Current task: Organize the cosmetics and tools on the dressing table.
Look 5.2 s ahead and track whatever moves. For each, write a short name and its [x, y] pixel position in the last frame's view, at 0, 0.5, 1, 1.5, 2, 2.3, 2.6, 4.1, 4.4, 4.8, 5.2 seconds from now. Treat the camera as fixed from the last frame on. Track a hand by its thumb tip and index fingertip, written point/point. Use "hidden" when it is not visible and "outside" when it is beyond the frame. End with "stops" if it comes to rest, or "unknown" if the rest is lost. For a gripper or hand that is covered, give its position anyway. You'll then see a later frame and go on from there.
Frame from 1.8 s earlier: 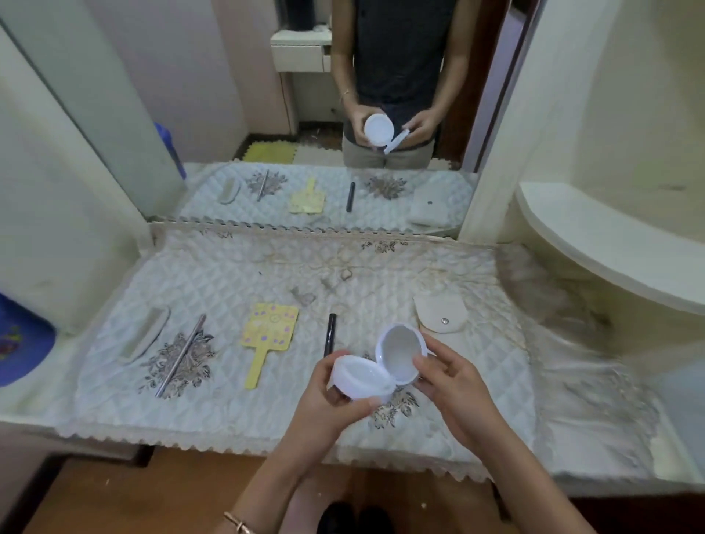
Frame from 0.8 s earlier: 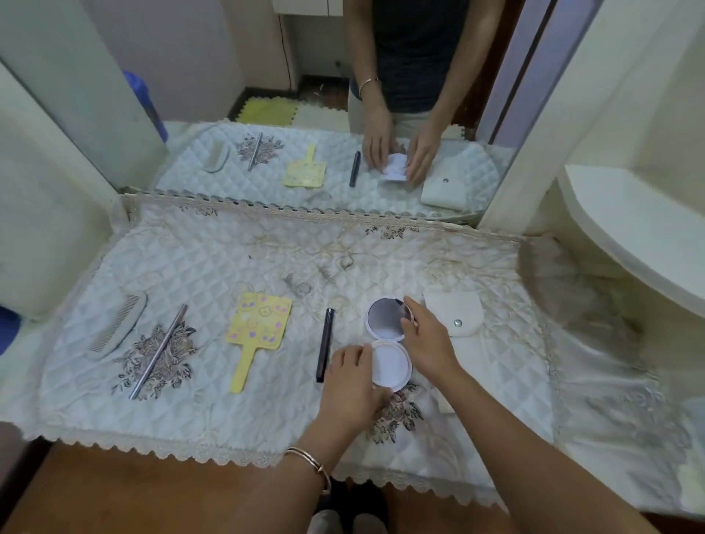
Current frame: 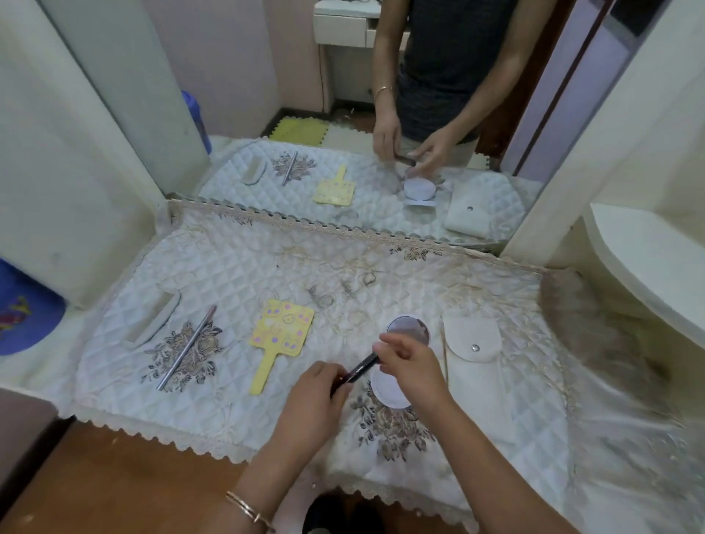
black makeup pen: [352, 377] [284, 339] [280, 339] [224, 330] [224, 330] [224, 330] [224, 330] [224, 330] [224, 330] [224, 330] [270, 341]
short black pen cap: [373, 358] [383, 321] [346, 358] [339, 360] [331, 363] stops
slim silver makeup applicator: [187, 348] [187, 348] [187, 348] [193, 337] [198, 341] [189, 345] [177, 338] [202, 343] [202, 343] [218, 321] [219, 320]
slim pinkish silver applicator cap: [208, 315] [208, 315] [208, 315] [208, 315] [224, 321] [244, 293] [241, 298] [217, 328] stops
white comb: [153, 319] [153, 319] [153, 319] [153, 319] [153, 319] [153, 319] [153, 319] [196, 327] stops
yellow patterned hand mirror: [279, 335] [279, 335] [279, 335] [279, 335] [279, 335] [279, 335] [279, 335] [278, 330] [266, 340] [250, 337] [249, 338]
left hand: [351, 376]/[349, 369] [298, 360]/[292, 365] [321, 365]/[303, 363] [191, 338]/[194, 328] [193, 342]/[200, 341] [185, 344]/[187, 348] [186, 333]/[179, 333] [196, 328]/[197, 310] [192, 329]/[198, 318] [213, 338]/[226, 328] [210, 346]/[222, 323]
right hand: [374, 343]/[373, 338] [375, 301]/[384, 306] [337, 349]/[342, 357] [296, 328]/[295, 331] [219, 309]/[217, 310] [245, 285]/[236, 283] [234, 287]/[242, 285] [232, 334]/[276, 323] [228, 366]/[250, 354] [257, 334]/[265, 334] [293, 351]/[301, 333]

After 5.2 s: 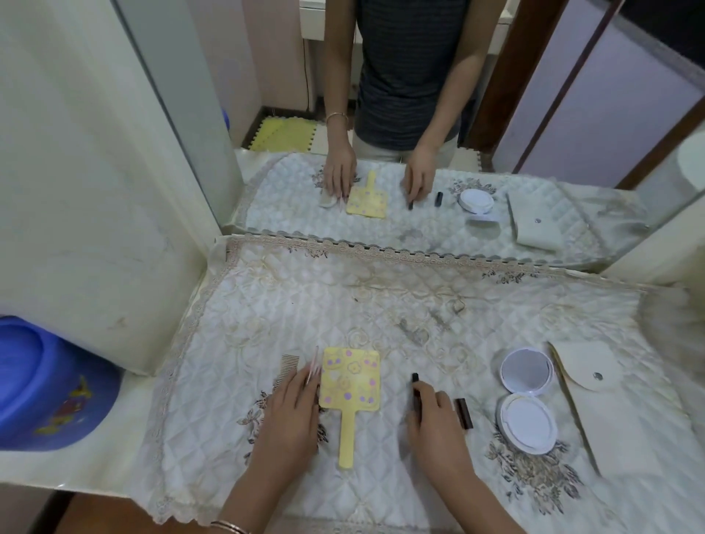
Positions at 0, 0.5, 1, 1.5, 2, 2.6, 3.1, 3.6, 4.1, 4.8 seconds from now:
white round powder compact: [527, 397] [527, 397] [527, 397] [525, 396] [483, 378] [424, 383] stops
black makeup pen: [418, 405] [388, 402] [390, 393] [386, 400] stops
short black pen cap: [464, 414] [457, 405] [406, 393] [400, 396] [395, 399] stops
slim silver makeup applicator: [312, 372] [301, 400] stops
white snap-button brush pouch: [603, 406] [603, 406] [603, 406] [603, 406] [603, 406] [603, 406] [603, 406] [603, 406] [627, 391] [648, 444]
bunch of silver makeup brushes: hidden hidden hidden hidden hidden hidden hidden hidden [595, 331] [630, 382]
left hand: [310, 405]/[313, 374] [347, 430]/[350, 393] [389, 413]/[386, 391] [422, 406]/[424, 380] [392, 414]/[410, 371] [394, 423]/[397, 389] [473, 444]/[483, 420] [616, 391]/[578, 343] [587, 315]/[570, 335] [597, 329]/[607, 373]
right hand: [413, 402]/[413, 380] [453, 429]/[450, 407] [403, 393]/[398, 374] [502, 438]/[530, 401] [443, 407]/[488, 369] [421, 436]/[436, 368] [554, 430]/[558, 414] [598, 407]/[626, 374] [646, 395]/[637, 372] [644, 399]/[625, 366]

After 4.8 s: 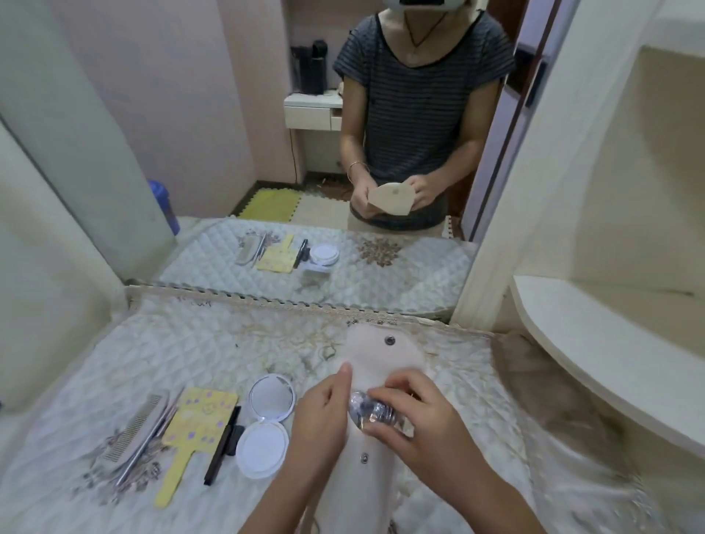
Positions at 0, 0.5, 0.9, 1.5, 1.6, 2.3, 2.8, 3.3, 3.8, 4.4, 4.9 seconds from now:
white snap-button brush pouch: [363, 468] [366, 488] [363, 502] [350, 506] [343, 506] [287, 521] [284, 509] [345, 485] [362, 489] [378, 494] [361, 468]
bunch of silver makeup brushes: [374, 412] [384, 443] [379, 470] [379, 436] [384, 422] [340, 469] [321, 459] [292, 443] [292, 443] [292, 443] [308, 436]
left hand: [348, 362]/[343, 400] [372, 379]/[358, 423] [379, 400]/[352, 440] [359, 406]/[335, 449] [344, 409]/[325, 455] [287, 468]/[293, 476] [297, 490]/[298, 461] [350, 450]/[362, 446] [368, 465]/[369, 457] [371, 457]/[372, 439] [319, 469]/[312, 463]
right hand: [361, 423]/[364, 395] [362, 453]/[378, 436] [382, 458]/[388, 458] [380, 404]/[378, 404] [410, 373]/[405, 372] [348, 435]/[352, 440] [311, 376]/[297, 386] [357, 416]/[347, 419] [368, 441]/[364, 437] [376, 483]/[384, 466] [356, 464]/[396, 407]

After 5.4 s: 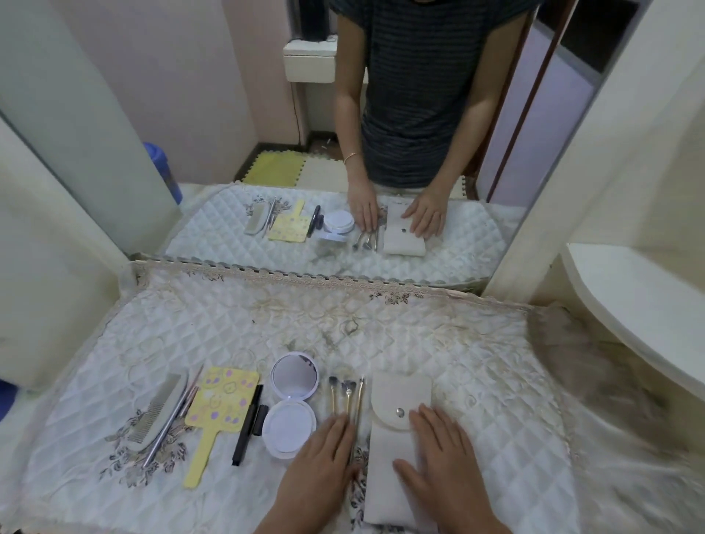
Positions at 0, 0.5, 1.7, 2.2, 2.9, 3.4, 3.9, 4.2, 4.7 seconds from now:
white round powder compact: [292, 403] [292, 403] [292, 403] [295, 401] [314, 408] stops
black makeup pen: [248, 425] [248, 425] [248, 425] [248, 425] [248, 425] [251, 402] [267, 424] stops
slim silver makeup applicator: [171, 421] [171, 421] [171, 421] [171, 421] [171, 421] [171, 421] [171, 421] [177, 408] [185, 413]
bunch of silver makeup brushes: [345, 424] [328, 432] [351, 441] stops
left hand: [355, 448]/[344, 438] [337, 466]/[332, 437] [352, 494]/[350, 444] [309, 448]/[303, 406] [313, 451]/[296, 415] [209, 424]/[219, 385] [227, 449]/[237, 400] [173, 410]/[182, 381] [175, 422]/[171, 384]
right hand: [396, 464]/[410, 419] [353, 449]/[354, 430] [376, 450]/[394, 431] [378, 446]/[403, 432] [373, 433]/[396, 408] [231, 420]/[244, 423] [260, 429]/[277, 424] [250, 426]/[269, 415] [239, 418]/[258, 409]

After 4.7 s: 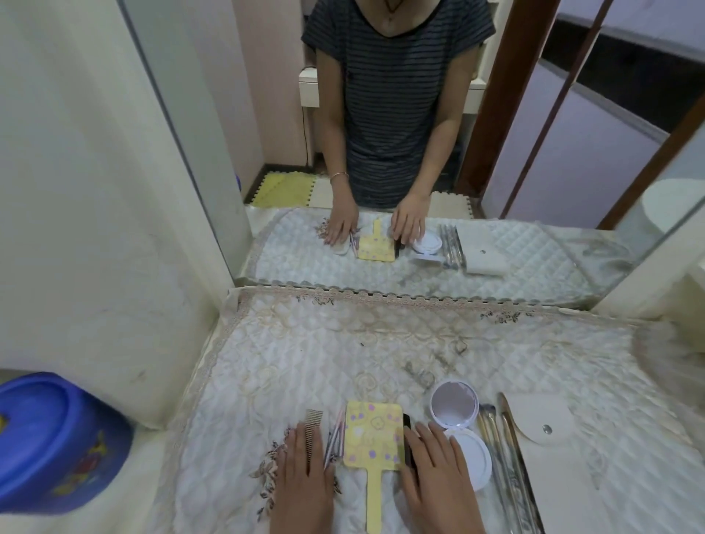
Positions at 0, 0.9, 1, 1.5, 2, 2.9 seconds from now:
slim silver makeup applicator: [333, 444] [338, 427] stops
left hand: [326, 454]/[311, 414] [333, 448]/[337, 411] [335, 448]/[341, 422] [340, 456]/[338, 413] [351, 456]/[346, 411] [355, 462]/[347, 415]
right hand: [408, 445]/[404, 435] [370, 492]/[372, 453] [370, 505]/[371, 458] [447, 474]/[458, 447] [434, 487]/[451, 437] [442, 486]/[455, 424]

